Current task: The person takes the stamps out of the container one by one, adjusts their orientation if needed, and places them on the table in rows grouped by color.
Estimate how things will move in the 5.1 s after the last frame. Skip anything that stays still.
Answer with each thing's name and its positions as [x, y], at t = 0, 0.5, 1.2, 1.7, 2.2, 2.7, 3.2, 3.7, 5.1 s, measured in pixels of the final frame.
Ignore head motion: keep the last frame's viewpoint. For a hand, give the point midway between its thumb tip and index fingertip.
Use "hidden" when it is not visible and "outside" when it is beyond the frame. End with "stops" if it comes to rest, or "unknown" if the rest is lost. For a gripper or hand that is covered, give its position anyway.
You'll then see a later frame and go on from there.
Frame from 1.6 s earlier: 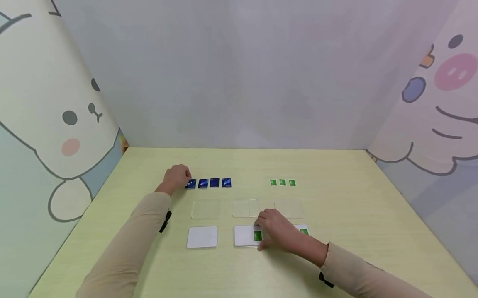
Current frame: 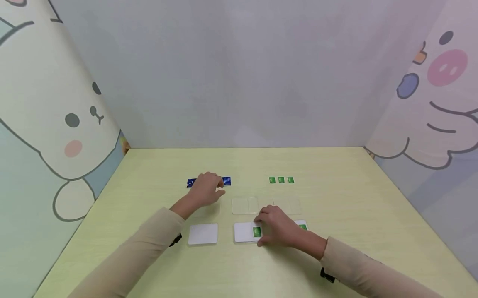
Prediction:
small green stamp: [257, 232] [257, 232] [257, 232] [257, 232] [257, 232] [257, 231] [258, 231] [253, 227] [249, 223]
left hand: [222, 193] [236, 205] [249, 227] [251, 232] [254, 233] [255, 234] [254, 233] [253, 232] [249, 223]

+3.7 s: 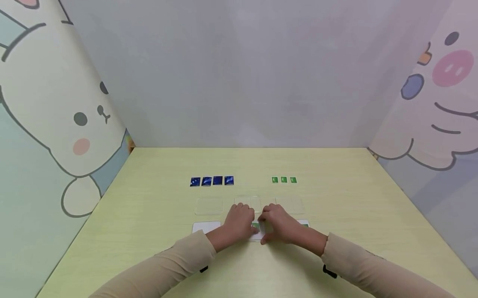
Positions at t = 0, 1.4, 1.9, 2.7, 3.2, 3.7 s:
small green stamp: [255, 226] [251, 222] [252, 206] [252, 186] [255, 181] [258, 177]
left hand: [255, 230] [251, 222] [250, 207] [251, 186] [255, 180] [257, 176]

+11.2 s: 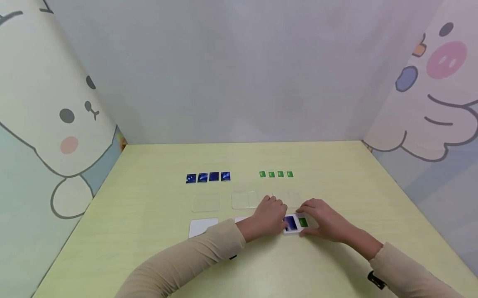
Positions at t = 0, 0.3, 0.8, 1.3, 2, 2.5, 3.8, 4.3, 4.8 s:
dark blue square stamp: [291, 223] [291, 223] [292, 223] [292, 223] [292, 222] [290, 221] [288, 221] [282, 219] [276, 217]
left hand: [286, 222] [288, 225] [289, 226] [291, 230] [291, 229] [289, 227] [286, 219] [281, 217] [273, 215]

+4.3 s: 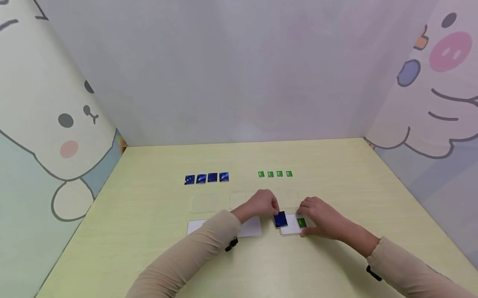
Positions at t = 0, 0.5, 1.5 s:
dark blue square stamp: [280, 219] [273, 217] [258, 217]
left hand: [279, 218] [271, 216] [255, 214]

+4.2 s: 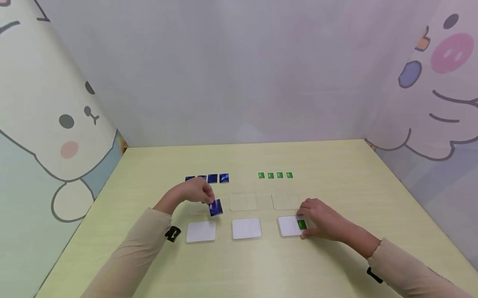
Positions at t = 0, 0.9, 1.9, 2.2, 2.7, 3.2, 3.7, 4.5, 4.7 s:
dark blue square stamp: [215, 208] [202, 209] [182, 205] [179, 200] [176, 193] [175, 188] [176, 186] stops
left hand: [211, 205] [197, 207] [177, 202] [173, 197] [169, 189] [169, 184] [171, 180] stops

